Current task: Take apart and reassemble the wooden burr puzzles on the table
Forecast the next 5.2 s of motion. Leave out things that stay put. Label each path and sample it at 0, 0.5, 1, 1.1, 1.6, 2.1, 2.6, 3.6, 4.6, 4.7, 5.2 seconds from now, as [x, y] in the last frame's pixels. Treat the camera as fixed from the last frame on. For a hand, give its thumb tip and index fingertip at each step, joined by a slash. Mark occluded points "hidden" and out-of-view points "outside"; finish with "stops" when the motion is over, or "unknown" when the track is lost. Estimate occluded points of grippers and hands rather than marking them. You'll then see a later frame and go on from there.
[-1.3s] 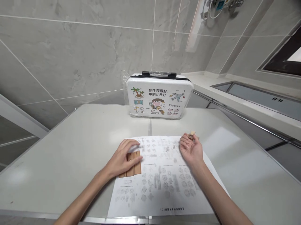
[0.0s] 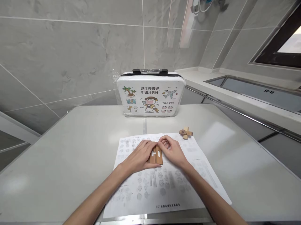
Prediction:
flat brown slotted puzzle slat 1: [148, 156] [144, 153] [142, 146] [141, 146] [144, 141] [152, 146] [152, 147] [152, 146] [139, 133] stops
flat brown slotted puzzle slat 3: [159, 154] [159, 155] [159, 150] [160, 148] [162, 140] [160, 141] [160, 142] [155, 146] [139, 136] stops
left hand: [162, 168]/[161, 146] [149, 160]/[150, 141] [141, 149]/[137, 148] [141, 149]/[137, 148] [143, 143]/[141, 151] [149, 148]/[148, 155] [150, 148]/[147, 156] [152, 149]/[148, 157] [141, 138]/[145, 141] stops
right hand: [158, 142]/[159, 144] [158, 148]/[158, 147] [160, 152]/[157, 143] [160, 150]/[158, 143] [160, 142]/[159, 141] [158, 146]/[155, 136] [158, 149]/[155, 135] [157, 151]/[151, 136] [150, 161]/[149, 142] [150, 165]/[148, 143] [151, 160]/[154, 139]

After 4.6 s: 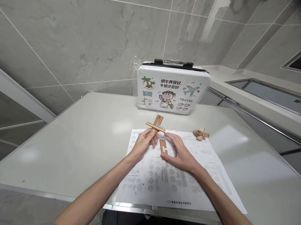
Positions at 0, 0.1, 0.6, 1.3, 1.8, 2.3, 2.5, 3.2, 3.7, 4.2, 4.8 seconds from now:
flat brown slotted puzzle slat 1: [157, 124] [156, 124] [155, 124] [163, 130] [167, 134] [168, 134] [168, 135] [170, 138] [168, 143] [167, 139] [187, 129]
flat brown slotted puzzle slat 2: [164, 149] [164, 149] [167, 144] [175, 137] [171, 142] [171, 140] [172, 140] [171, 140] [169, 143] [167, 139] [187, 129]
flat brown slotted puzzle slat 3: [155, 127] [155, 127] [155, 127] [162, 135] [162, 137] [163, 136] [164, 136] [168, 138] [167, 143] [167, 139] [187, 129]
left hand: [158, 130]/[159, 134] [157, 129]/[159, 133] [158, 131]/[159, 132] [166, 139]/[166, 138] [168, 143]/[167, 143] [169, 143]/[164, 137] [168, 143]/[163, 137] [170, 147]/[164, 130] [167, 143]/[164, 130] [158, 130]/[159, 127] [160, 131]/[160, 131]
right hand: [163, 154]/[163, 135] [162, 158]/[162, 136] [165, 153]/[168, 133] [175, 140]/[175, 129] [170, 145]/[170, 133] [172, 142]/[170, 132] [171, 143]/[170, 133] [173, 141]/[171, 133] [178, 135]/[168, 137] [173, 140]/[176, 148] [186, 130]/[191, 134]

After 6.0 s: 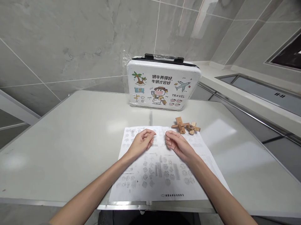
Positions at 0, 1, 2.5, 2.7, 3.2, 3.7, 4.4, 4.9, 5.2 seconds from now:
pale notched puzzle block 1: [193, 128] [193, 128] [193, 128] [193, 128] [193, 128] [193, 127] [175, 126] [160, 138] [159, 140]
pale notched puzzle block 2: [193, 128] [193, 128] [193, 128] [193, 128] [193, 128] [193, 127] [174, 126] [160, 138] [160, 140]
pale notched puzzle block 3: [193, 128] [193, 128] [193, 128] [193, 128] [193, 128] [193, 127] [175, 126] [160, 136] [160, 138]
left hand: [156, 132]/[155, 136] [157, 132]/[155, 136] [157, 133]/[156, 137] [157, 133]/[155, 137] [156, 133]/[155, 137] [156, 133]/[155, 137] [158, 135]/[156, 135] [164, 148]/[164, 133] [164, 151]/[165, 139]
right hand: [166, 133]/[169, 137] [166, 133]/[169, 138] [171, 130]/[174, 135] [186, 125]/[186, 131] [194, 125]/[193, 128] [192, 125]/[193, 126] [169, 131]/[168, 136] [158, 144]/[160, 150] [159, 146]/[161, 151]

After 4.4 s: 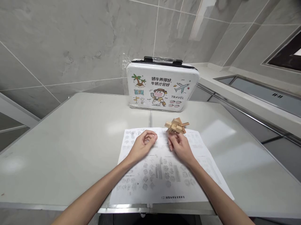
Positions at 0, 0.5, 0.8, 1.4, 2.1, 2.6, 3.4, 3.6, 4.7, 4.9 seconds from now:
pale notched puzzle block 1: [175, 128] [160, 140] [160, 141] [158, 139] [157, 139] [149, 138] [149, 138] [149, 138] [149, 142] [146, 139]
pale notched puzzle block 2: [174, 128] [160, 140] [160, 141] [158, 139] [163, 133] [161, 134] [159, 136] [160, 137] [152, 141] [150, 138]
pale notched puzzle block 3: [175, 128] [160, 138] [160, 139] [162, 138] [166, 135] [164, 135] [141, 130] [142, 131] hidden hidden
left hand: [158, 137]/[157, 137] [165, 149]/[164, 135] [165, 153]/[166, 141] [165, 151]/[159, 133] [162, 148]/[156, 134] [158, 144]/[153, 130] [143, 131]/[140, 130] [143, 133]/[140, 134] [158, 147]/[156, 135] [154, 143]/[153, 131]
right hand: [169, 133]/[168, 138] [159, 146]/[160, 152] [160, 148]/[161, 152] [160, 144]/[161, 142] [163, 139]/[164, 136] [162, 138]/[164, 136] [163, 142]/[165, 142] [164, 142]/[166, 143] [159, 144]/[154, 142] [159, 144]/[156, 142]

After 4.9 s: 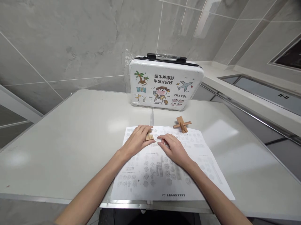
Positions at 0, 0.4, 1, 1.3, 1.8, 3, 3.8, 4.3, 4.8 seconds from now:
flat brown slotted puzzle slat 1: [182, 124] [182, 124] [182, 124] [182, 124] [181, 124] [168, 129] [161, 141] [161, 139] [163, 135]
flat brown slotted puzzle slat 2: [182, 124] [182, 124] [182, 124] [182, 124] [181, 124] [168, 128] [163, 138] [161, 133] [162, 130]
flat brown slotted puzzle slat 3: [182, 124] [182, 124] [182, 124] [182, 124] [181, 124] [168, 129] [160, 142] [159, 139] [161, 134]
pale notched puzzle block 1: [148, 137] [143, 135] [136, 132] [132, 130] stops
pale notched puzzle block 2: [151, 136] [147, 134] [140, 131] [137, 129] stops
left hand: [155, 141]/[155, 129] [140, 133]/[145, 126] [148, 136]/[151, 133] [155, 150]/[152, 155] [156, 151]/[152, 156] [158, 137]/[152, 134] [164, 158]/[164, 132] [164, 152]/[160, 129] [163, 141]/[162, 129]
right hand: [160, 142]/[157, 140] [161, 142]/[158, 141] [164, 135]/[163, 139] [168, 131]/[166, 136] [179, 124]/[177, 130] [172, 133]/[177, 143] [167, 142]/[176, 152] [167, 137]/[173, 148] [169, 133]/[174, 145]

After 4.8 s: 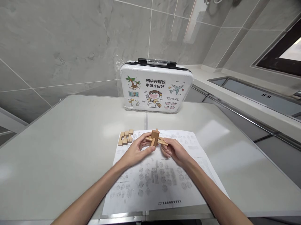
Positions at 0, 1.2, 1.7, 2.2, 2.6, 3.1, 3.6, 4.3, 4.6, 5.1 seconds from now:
flat brown slotted puzzle slat 1: [157, 140] [166, 129] [159, 137] [158, 141] [161, 142] [164, 144] [162, 145] [163, 143] [169, 139] [168, 132]
flat brown slotted puzzle slat 2: [155, 136] [150, 145] [148, 146] [148, 147] [148, 147] [148, 147] [148, 147] [148, 147] [148, 147] hidden
flat brown slotted puzzle slat 3: [154, 139] [164, 128] [157, 135] [156, 140] [159, 142] [153, 143] [151, 145] [151, 142] [144, 137] [157, 155]
left hand: [157, 147]/[156, 134] [150, 143]/[149, 144] [149, 144]/[146, 147] [149, 144]/[146, 145] [162, 161]/[152, 131] [158, 157]/[152, 130] [154, 157]/[153, 134] [154, 154]/[151, 133] [149, 147]/[146, 129] [159, 169]/[163, 146]
right hand: [163, 138]/[168, 150] [171, 130]/[173, 142] [165, 136]/[168, 148] [164, 139]/[168, 151] [166, 140]/[174, 151] [168, 141]/[177, 151] [167, 143]/[178, 151] [168, 140]/[178, 149] [174, 137]/[183, 147] [174, 132]/[180, 144]

